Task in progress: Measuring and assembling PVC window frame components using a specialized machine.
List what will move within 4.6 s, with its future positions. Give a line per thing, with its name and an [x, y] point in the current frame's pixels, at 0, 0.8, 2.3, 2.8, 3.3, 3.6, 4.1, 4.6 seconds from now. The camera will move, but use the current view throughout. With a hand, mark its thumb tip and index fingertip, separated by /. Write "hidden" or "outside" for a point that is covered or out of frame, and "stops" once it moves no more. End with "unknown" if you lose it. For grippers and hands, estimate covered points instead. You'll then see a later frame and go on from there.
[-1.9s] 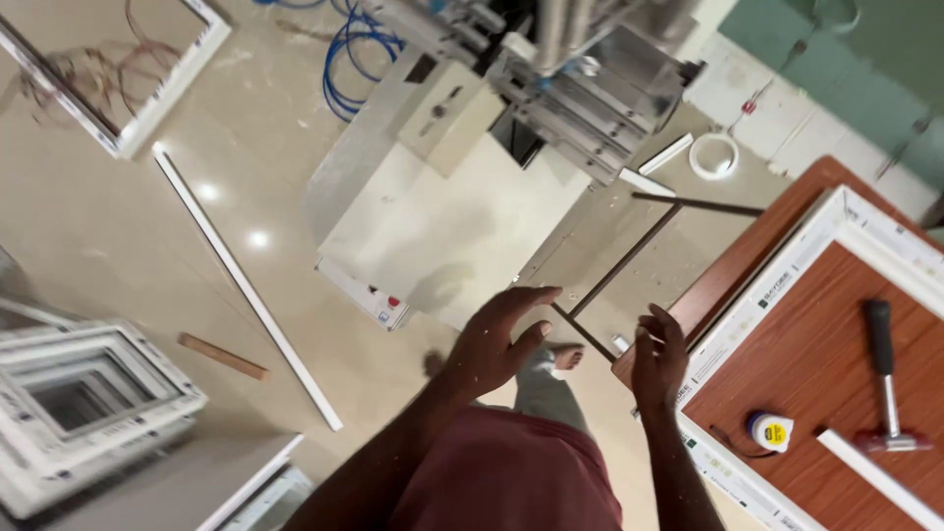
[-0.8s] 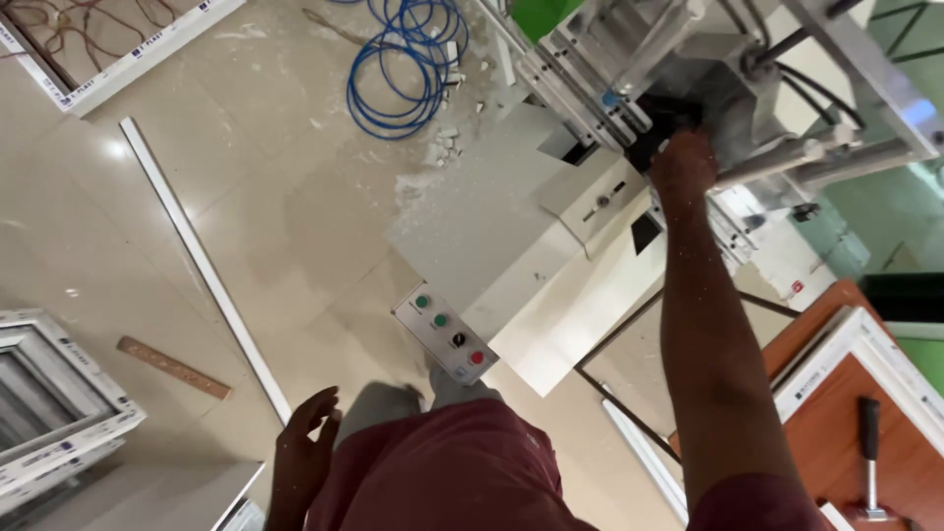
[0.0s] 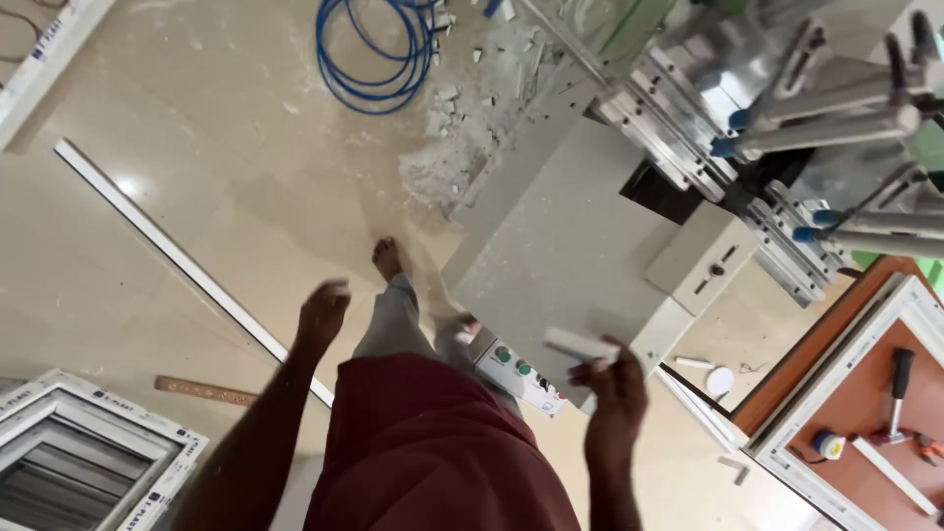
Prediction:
blue length stop plate: [493, 6] [493, 6] hidden hidden [527, 4] outside stops
short white PVC offcut: [580, 345] [480, 252] [448, 135] stops
left hand: [348, 298]/[346, 290] [316, 320]/[313, 311] unknown
right hand: [605, 360]/[607, 339] [495, 264]/[502, 244] [431, 241]/[435, 236] [433, 236]/[438, 232] [437, 240]/[441, 236] [436, 255]/[445, 249] [430, 240]/[441, 230] [433, 213]/[438, 208]

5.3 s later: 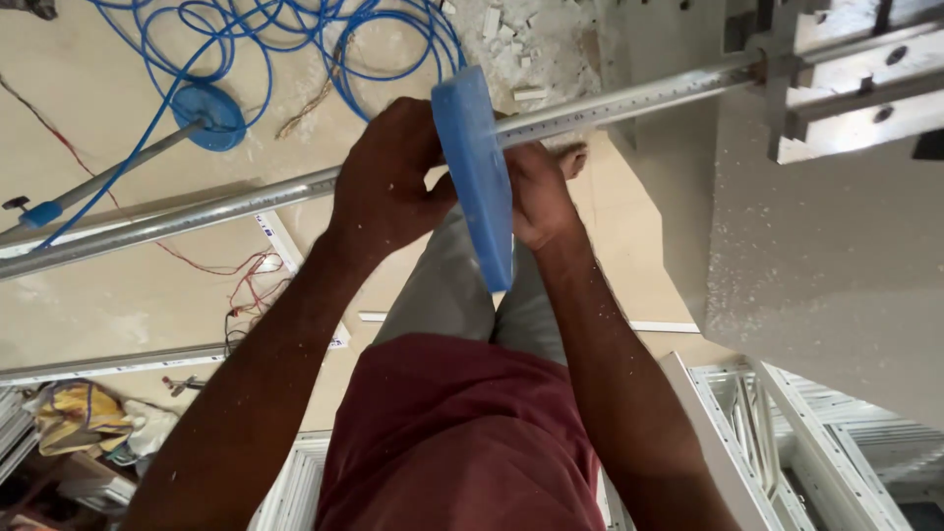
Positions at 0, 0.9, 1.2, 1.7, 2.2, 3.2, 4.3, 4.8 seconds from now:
blue length stop plate: [474, 174] [503, 140] [496, 149] [500, 148] [499, 150] [492, 156] stops
left hand: [462, 179]/[465, 144] [472, 159]/[481, 127] [469, 155]/[476, 125] [469, 157]/[481, 124] [470, 159]/[479, 130] [467, 165]/[467, 142] [484, 178]/[472, 134] [475, 174]/[472, 135]
right hand: [504, 138]/[477, 133] [495, 145]/[498, 112] [521, 132]/[483, 125] [506, 138]/[486, 98] [508, 139]/[484, 95] [507, 136]/[479, 96] [505, 145]/[483, 119] [503, 145]/[503, 130]

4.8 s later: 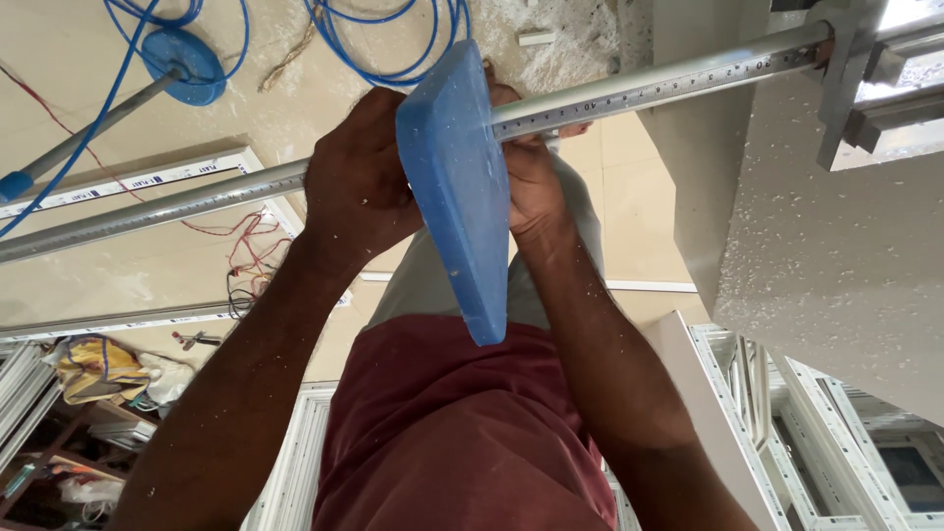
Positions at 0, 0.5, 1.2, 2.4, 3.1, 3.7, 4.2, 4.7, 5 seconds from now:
blue length stop plate: [454, 186] [451, 183] [454, 174] [275, 241] stops
left hand: [453, 179]/[446, 137] [461, 168]/[439, 142] [441, 180]/[439, 160] [690, 442]/[689, 412] outside outside outside outside outside
right hand: [489, 138]/[489, 119] [484, 124]/[463, 88] [498, 130]/[469, 108] [713, 374]/[714, 360] outside unknown

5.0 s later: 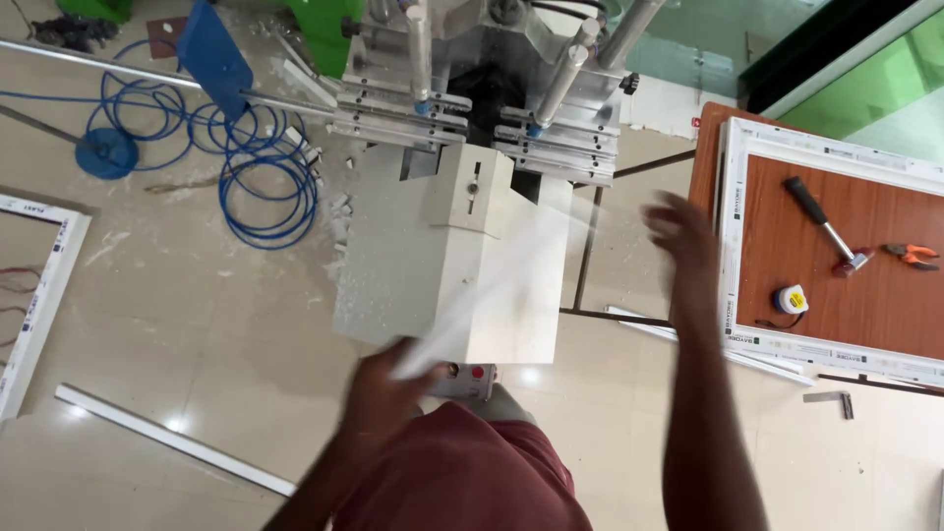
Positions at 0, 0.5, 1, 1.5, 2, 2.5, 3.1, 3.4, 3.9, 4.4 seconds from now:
long white PVC strip: [475, 299] [223, 464] [277, 328] [295, 117] [222, 48] [226, 5] [263, 5] [268, 14] [252, 18] [250, 14]
left hand: [434, 368]/[430, 349] [220, 474]/[233, 457] [310, 328]/[308, 318] [347, 127]/[333, 127] [345, 112]/[352, 126] [311, 91]/[306, 104] [329, 82]/[325, 94] [336, 84]/[330, 99] [330, 77]/[330, 95] [330, 80]/[329, 90]
right hand: [680, 226]/[677, 199] [541, 149]/[531, 116] [631, 187]/[622, 160] [548, 322]/[553, 293] [432, 152]/[447, 128] [433, 126]/[444, 106] [469, 104]/[472, 99] [467, 101]/[472, 92] [460, 93]/[460, 86] [463, 96]/[463, 90]

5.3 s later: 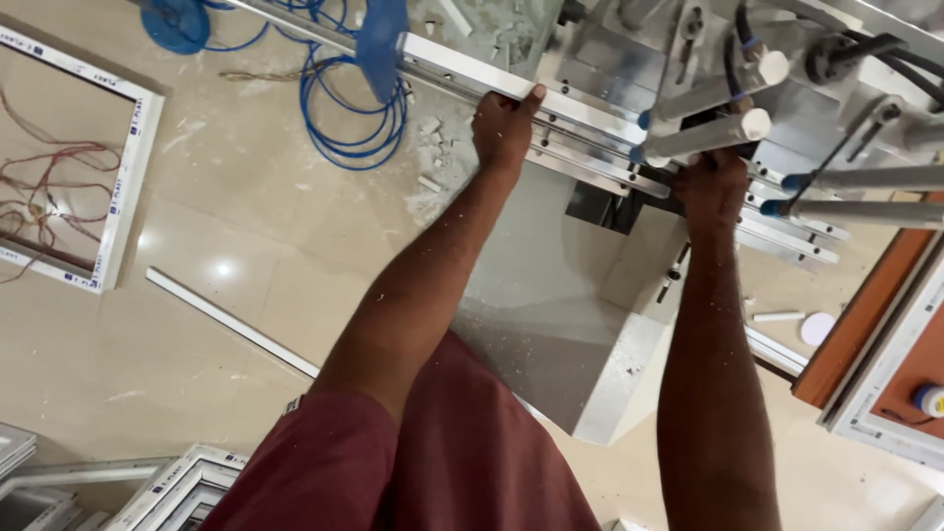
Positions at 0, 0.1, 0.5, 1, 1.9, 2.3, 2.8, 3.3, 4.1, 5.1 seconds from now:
right hand: [699, 156]/[690, 155] [699, 155]/[690, 154] [699, 157]/[689, 154] [698, 158]/[688, 157] [680, 162]/[679, 159] [682, 161]/[682, 159] [682, 162]/[683, 154] [684, 158]/[684, 154] stops

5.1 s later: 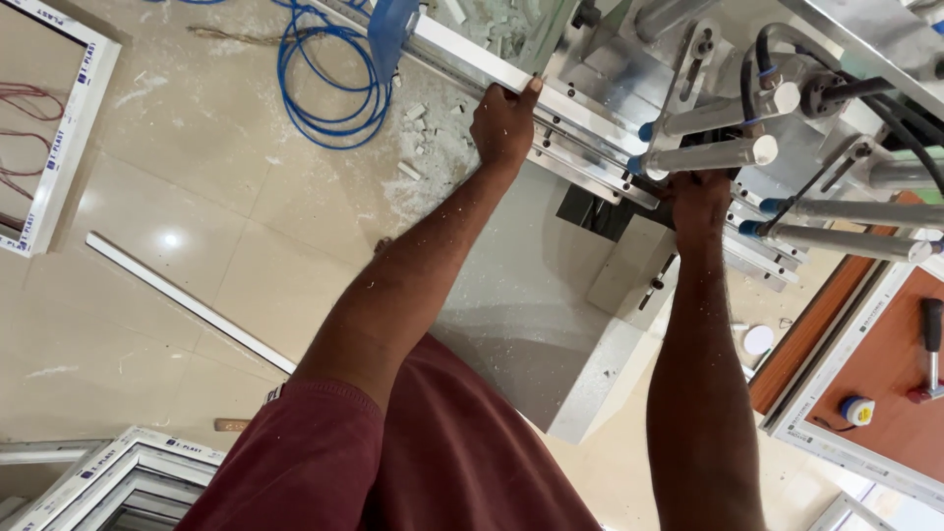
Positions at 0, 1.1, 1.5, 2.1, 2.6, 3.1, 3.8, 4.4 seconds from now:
long white PVC strip: [546, 96] [547, 90] [539, 95] [545, 91] [548, 100] [526, 80] [558, 75] [548, 66]
left hand: [541, 81]/[519, 99] [544, 80]/[526, 89] [539, 81]/[527, 93] [542, 88]/[526, 100] [542, 83]/[528, 92] [538, 77]/[511, 83] [575, 78]/[545, 87] [575, 77]/[553, 64]
right hand: [677, 168]/[672, 161] [676, 164]/[673, 163] [672, 162]/[675, 158] [691, 147]/[697, 148] [685, 158]/[694, 153] [680, 153]/[685, 145] [674, 416]/[714, 421] [529, 398]/[549, 406]

